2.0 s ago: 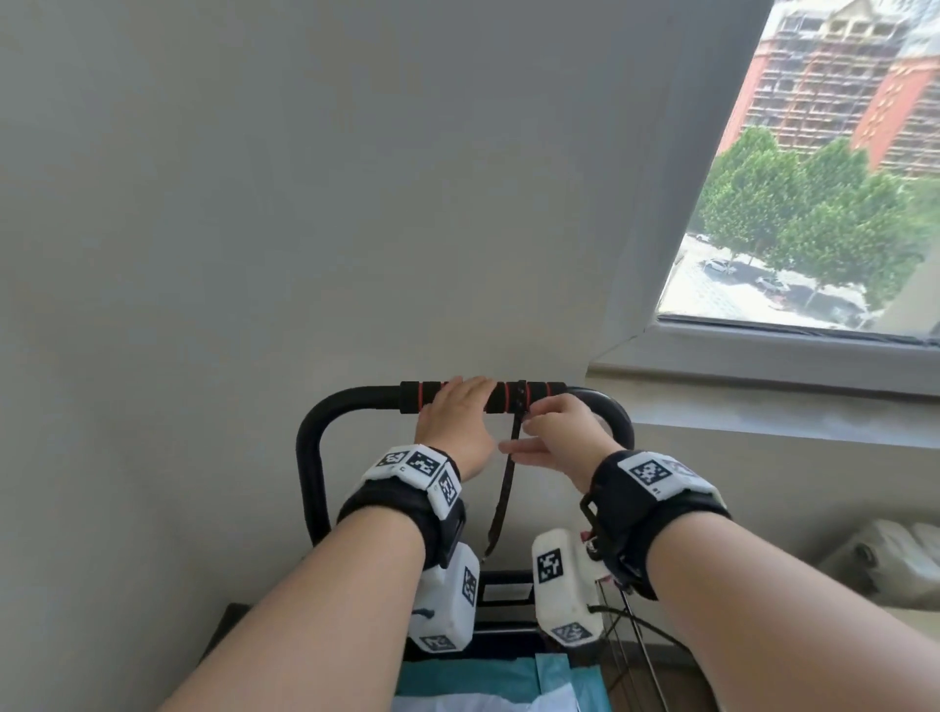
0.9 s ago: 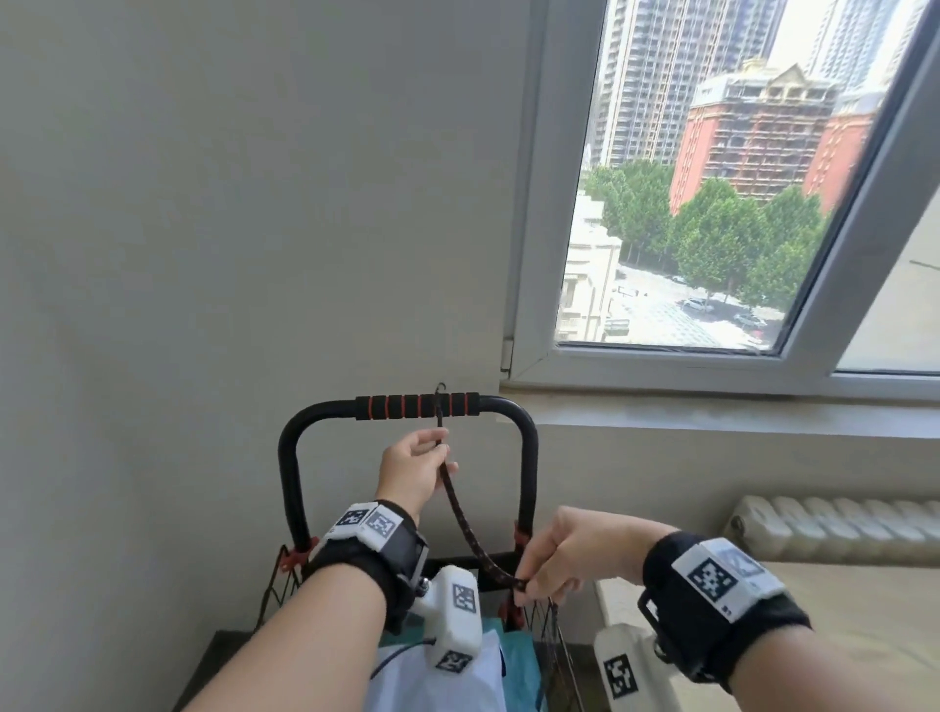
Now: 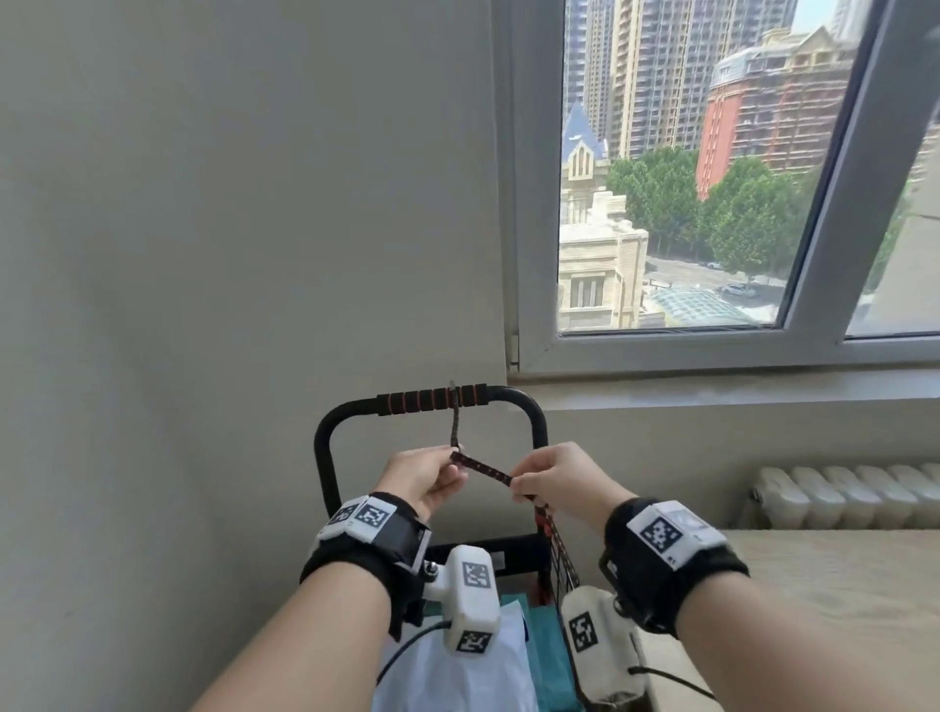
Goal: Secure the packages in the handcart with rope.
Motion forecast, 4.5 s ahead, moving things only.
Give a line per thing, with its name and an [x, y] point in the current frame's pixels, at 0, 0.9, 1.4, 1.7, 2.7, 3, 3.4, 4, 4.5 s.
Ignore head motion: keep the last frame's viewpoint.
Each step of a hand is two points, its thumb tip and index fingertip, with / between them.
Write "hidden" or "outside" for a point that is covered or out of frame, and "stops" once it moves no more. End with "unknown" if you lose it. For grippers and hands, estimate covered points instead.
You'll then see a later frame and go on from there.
dark bungee cord with metal hooks: [489, 471] [430, 467] [490, 436] [584, 474] [754, 446] [834, 440] [707, 427] [659, 381] [729, 483]
left hand: [454, 454]/[462, 452] [428, 430]/[436, 432] [475, 416]/[476, 412] [531, 437]/[542, 410] [711, 453]/[692, 449] [641, 467]/[642, 481] [605, 466]/[608, 473] [546, 469]/[551, 474] [603, 532]/[607, 536]
right hand: [516, 479]/[507, 485] [446, 343]/[435, 334] [492, 410]/[482, 443] [543, 448]/[551, 451] [779, 475]/[740, 474] [851, 476]/[853, 499] [708, 497]/[674, 498] [681, 414]/[660, 425] [831, 474]/[828, 479]

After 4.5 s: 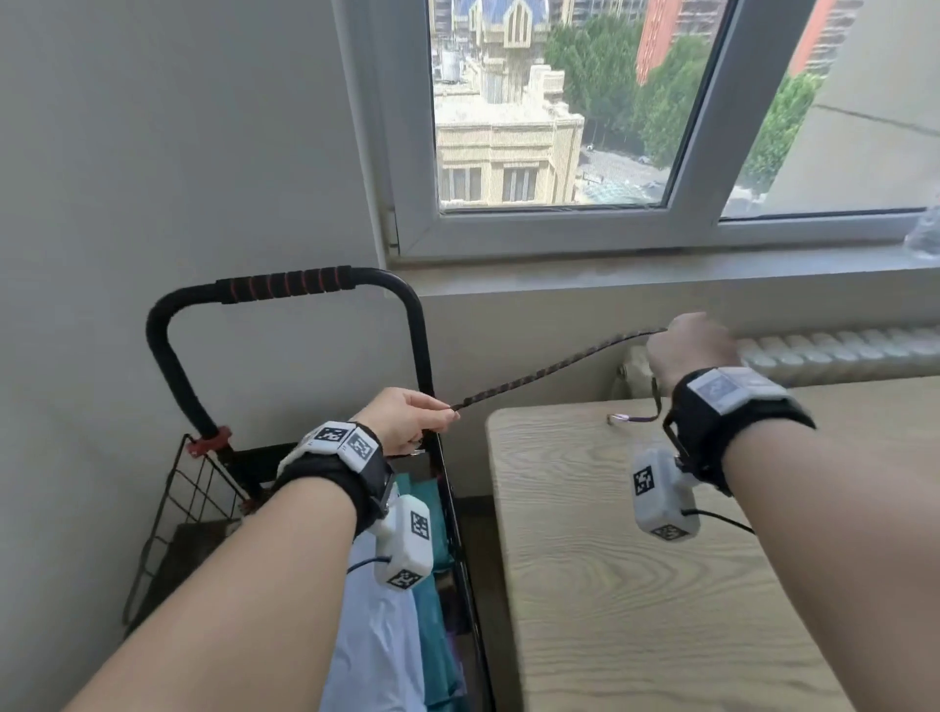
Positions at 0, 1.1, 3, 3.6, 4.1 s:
dark bungee cord with metal hooks: [576, 358] [667, 522] [644, 500] [477, 523] [379, 532]
left hand: [454, 413]/[457, 416] [463, 491]/[460, 495] [421, 536]/[416, 539] [179, 548]/[173, 514] [155, 612]/[169, 588]
right hand: [666, 344]/[664, 350] [481, 497]/[474, 485] [456, 467]/[453, 475] [258, 535]/[262, 546] [200, 581]/[209, 581]

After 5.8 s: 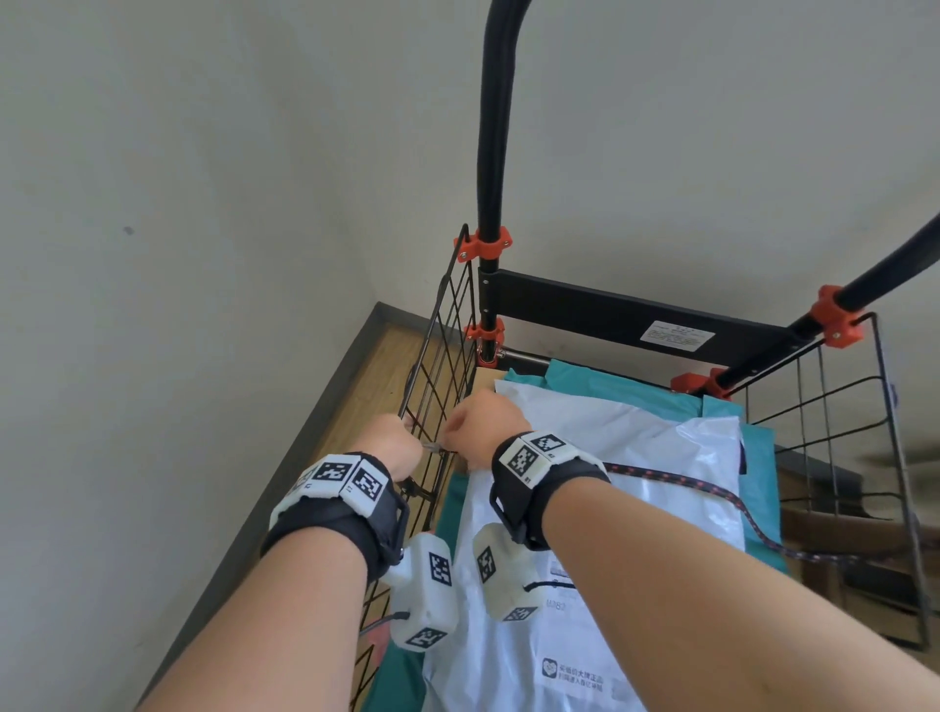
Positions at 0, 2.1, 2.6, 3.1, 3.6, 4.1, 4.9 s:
dark bungee cord with metal hooks: [727, 496] hidden [726, 524] [841, 614] [636, 523] [493, 479] [680, 546]

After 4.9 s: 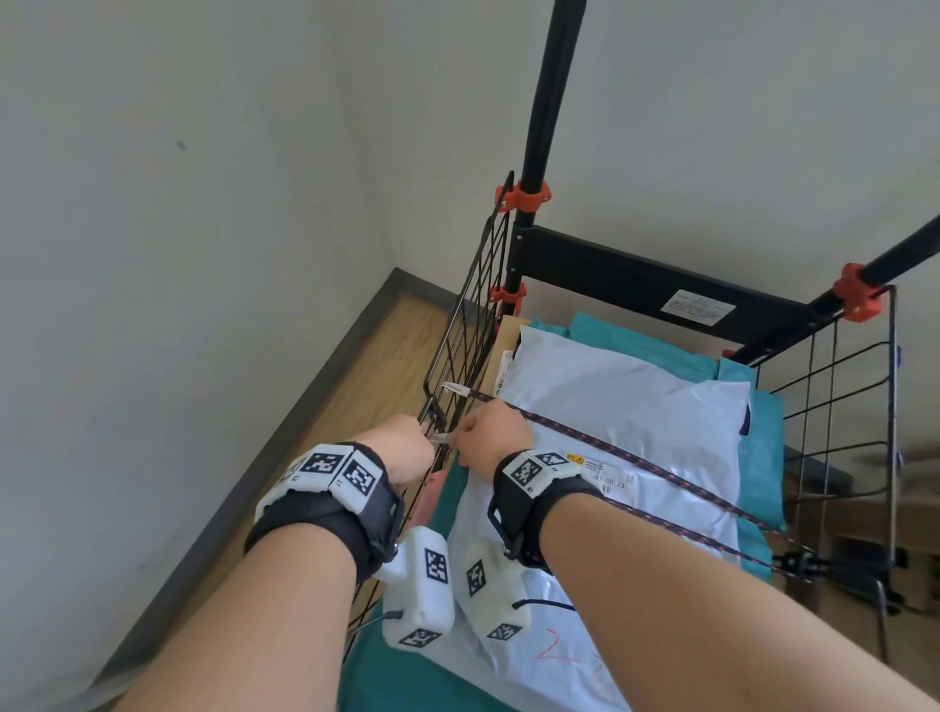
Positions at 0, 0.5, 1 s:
dark bungee cord with metal hooks: [690, 487] [693, 491] [724, 509]
left hand: [404, 460]/[422, 443] [408, 455]/[421, 428] [416, 459]/[426, 464]
right hand: [453, 431]/[458, 445] [459, 443]/[463, 450] [492, 451]/[487, 458]

